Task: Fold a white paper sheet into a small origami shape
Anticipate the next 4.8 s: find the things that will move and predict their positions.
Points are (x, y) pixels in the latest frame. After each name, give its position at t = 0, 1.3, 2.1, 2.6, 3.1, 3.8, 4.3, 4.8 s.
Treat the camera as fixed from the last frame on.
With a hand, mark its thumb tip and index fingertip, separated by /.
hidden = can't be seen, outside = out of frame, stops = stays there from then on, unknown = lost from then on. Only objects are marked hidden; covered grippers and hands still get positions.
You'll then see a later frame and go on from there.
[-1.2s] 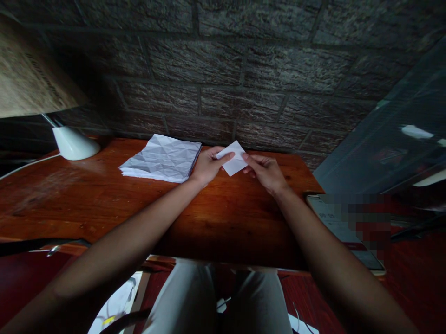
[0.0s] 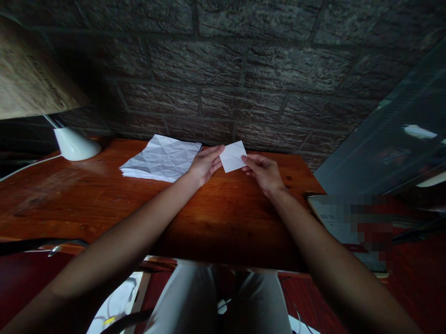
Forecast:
small folded white paper: (233, 157) (231, 155) (226, 155) (226, 154) (224, 156) (229, 161) (231, 161) (231, 167)
left hand: (226, 145)/(224, 146) (232, 149)/(231, 150) (234, 150)/(232, 148) (234, 150)/(231, 149) (234, 151)/(232, 150) (240, 157)/(237, 157) (233, 151)/(231, 147) (235, 159)/(234, 159)
right hand: (240, 155)/(242, 157) (239, 155)/(240, 156) (239, 153)/(237, 165) (237, 157)/(237, 163) (236, 156)/(236, 167) (238, 160)/(239, 161) stops

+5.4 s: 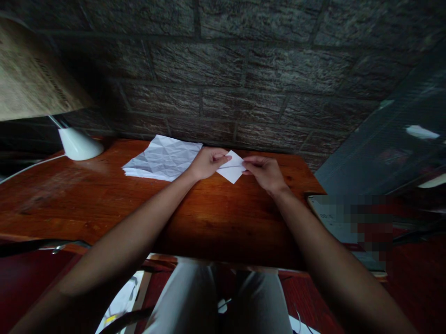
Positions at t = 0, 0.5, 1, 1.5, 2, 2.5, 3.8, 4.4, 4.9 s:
small folded white paper: (232, 167) (232, 166) (234, 164) (235, 161) (235, 158) (236, 155) (241, 155) (236, 156) (234, 155)
left hand: (232, 159)/(233, 160) (233, 163)/(231, 169) (232, 164)/(231, 169) (234, 159)/(230, 166) (231, 155)/(229, 163) (231, 153)/(230, 157) (238, 168)/(240, 149) (230, 150)/(228, 143) (228, 145)/(226, 143)
right hand: (237, 164)/(240, 162) (239, 162)/(242, 160) (241, 159)/(242, 158) (242, 157)/(243, 154) (244, 158)/(246, 154) (245, 155)/(247, 153) (249, 154)/(254, 150) (240, 162)/(241, 159) (237, 163)/(239, 162)

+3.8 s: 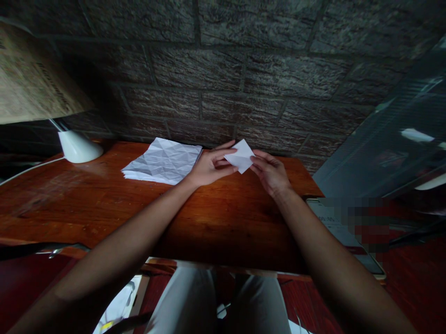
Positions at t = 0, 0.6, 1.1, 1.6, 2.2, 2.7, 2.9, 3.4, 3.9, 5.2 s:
small folded white paper: (240, 157) (235, 158) (233, 157) (235, 158) (238, 155) (245, 159) (243, 159) (238, 164) (237, 165) (235, 170)
left hand: (237, 170)/(239, 151) (229, 152)/(227, 145) (227, 148)/(225, 145) (233, 153)/(225, 159) (233, 153)/(230, 151) (238, 170)/(242, 170) (236, 177)/(247, 160) (235, 163)/(236, 152) (235, 163)/(236, 153) (235, 165)/(237, 163)
right hand: (248, 157)/(253, 152) (239, 164)/(240, 161) (236, 165)/(238, 164) (238, 165)/(240, 164) (244, 154)/(245, 155) (248, 152)/(246, 156) (246, 161)/(248, 153) (239, 165)/(239, 156) (238, 165)/(239, 156) (235, 165)/(235, 166)

